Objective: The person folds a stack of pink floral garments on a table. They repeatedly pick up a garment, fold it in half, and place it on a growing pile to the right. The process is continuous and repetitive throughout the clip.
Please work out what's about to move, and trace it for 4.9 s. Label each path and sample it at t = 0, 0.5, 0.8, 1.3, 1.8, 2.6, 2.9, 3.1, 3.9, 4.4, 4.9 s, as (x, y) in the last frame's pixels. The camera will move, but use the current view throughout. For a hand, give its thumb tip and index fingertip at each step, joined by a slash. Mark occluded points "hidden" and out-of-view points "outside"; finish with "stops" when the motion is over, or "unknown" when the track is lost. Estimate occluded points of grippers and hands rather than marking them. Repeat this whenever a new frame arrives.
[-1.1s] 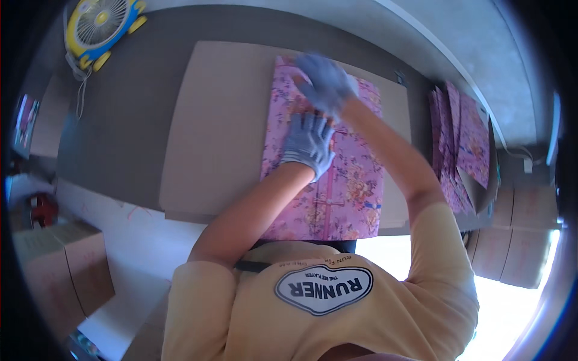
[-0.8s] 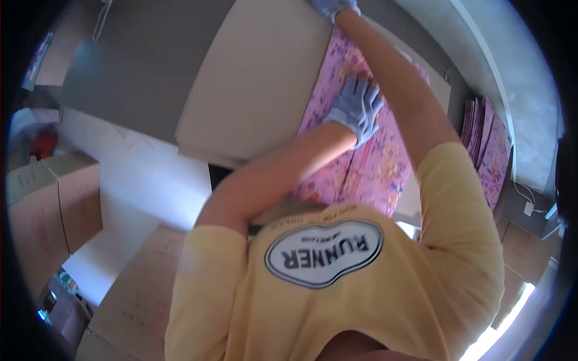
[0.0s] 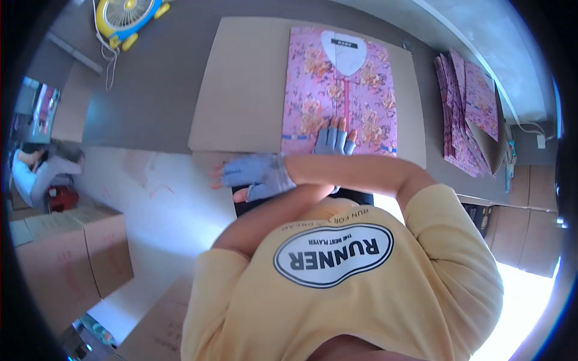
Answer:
pink floral paper garment: (341, 97) (341, 97) (356, 123) (367, 121) (483, 106) (477, 104) stops
pink floral paper garment with brown backing: (262, 88) (262, 88) (262, 88) (262, 88) (262, 88) (262, 88) (317, 89) (315, 93) (343, 102) (345, 109) (337, 108)
left hand: (350, 152)/(349, 129) (341, 102)/(339, 81) (341, 125)/(343, 100) (333, 143)/(336, 115) (355, 171)/(370, 142) (339, 171)/(346, 147) (343, 172)/(346, 151) (341, 171)/(344, 153) (257, 50)/(250, 44) (325, 75)/(319, 59) (322, 85)/(317, 65)
right hand: (239, 205)/(214, 187) (347, 185)/(352, 159) (364, 196)/(364, 181) (347, 193)/(346, 180) (485, 152)/(485, 148) (402, 104)/(412, 99) (412, 106)/(421, 96) (416, 101)/(423, 94) (436, 89)/(430, 74) (358, 82)/(367, 62) (334, 96)/(340, 77)

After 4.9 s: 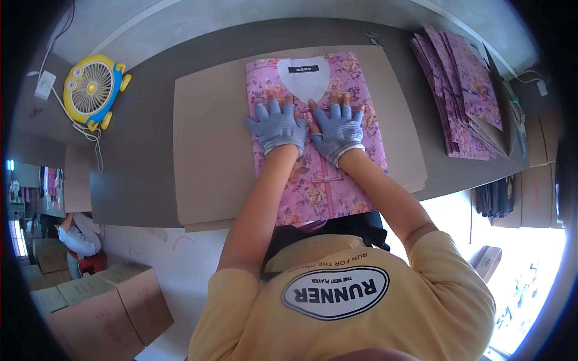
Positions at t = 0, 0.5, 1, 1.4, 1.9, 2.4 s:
left hand: (297, 117)/(286, 96) (281, 73)/(265, 65) (295, 83)/(275, 70) (309, 139)/(305, 113) (307, 137)/(303, 111) (319, 131)/(313, 114)
right hand: (311, 125)/(314, 100) (315, 123)/(316, 97) (313, 124)/(315, 98) (332, 77)/(333, 64) (337, 126)/(340, 97) (273, 118)/(261, 99)

